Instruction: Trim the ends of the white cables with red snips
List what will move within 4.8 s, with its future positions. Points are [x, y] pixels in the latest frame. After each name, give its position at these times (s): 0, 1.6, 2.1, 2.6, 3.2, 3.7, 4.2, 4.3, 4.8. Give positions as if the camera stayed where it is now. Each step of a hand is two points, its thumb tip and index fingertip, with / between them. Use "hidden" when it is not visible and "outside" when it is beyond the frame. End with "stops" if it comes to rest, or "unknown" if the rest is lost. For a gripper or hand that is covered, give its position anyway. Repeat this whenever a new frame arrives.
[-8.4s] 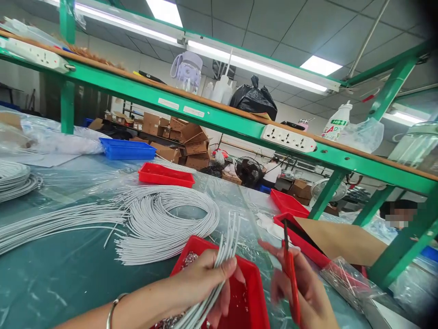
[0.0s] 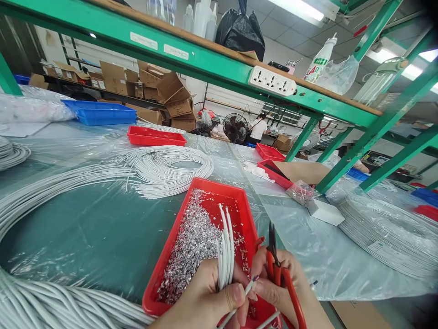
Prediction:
red-handled snips: [275, 265] hidden hidden [293, 263] [274, 242] [279, 241] [278, 247] [277, 248] [275, 256]
bundle of white cables: [226, 260] [216, 247] [217, 248] [224, 255] [216, 248] [214, 245] [215, 248] [216, 249] [221, 254]
left hand: [250, 284]/[249, 294] [241, 247]/[233, 251] [248, 256]/[235, 260] [248, 267]/[244, 283] [244, 250]/[234, 255] [240, 251]/[230, 252] [248, 262]/[232, 260] [246, 264]/[233, 264] [238, 263]/[234, 268]

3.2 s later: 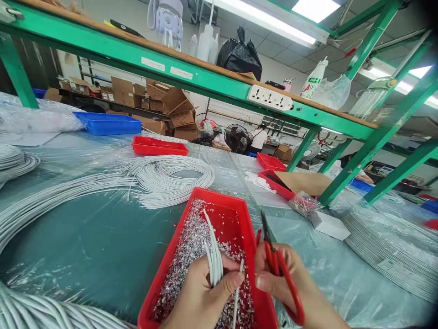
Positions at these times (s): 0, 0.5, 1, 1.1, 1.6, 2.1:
red-handled snips: [274, 258] [279, 257] [277, 263] [277, 265] [275, 273] [286, 290]
bundle of white cables: [215, 262] [213, 259] [214, 263] [215, 264] [220, 269] [224, 280]
left hand: [243, 266]/[234, 271] [239, 266]/[229, 268] [247, 278]/[232, 276] [245, 281]/[233, 281] [237, 280]/[233, 285] [252, 285]/[241, 305]
right hand: [253, 288]/[268, 286] [283, 287]/[268, 236] unknown

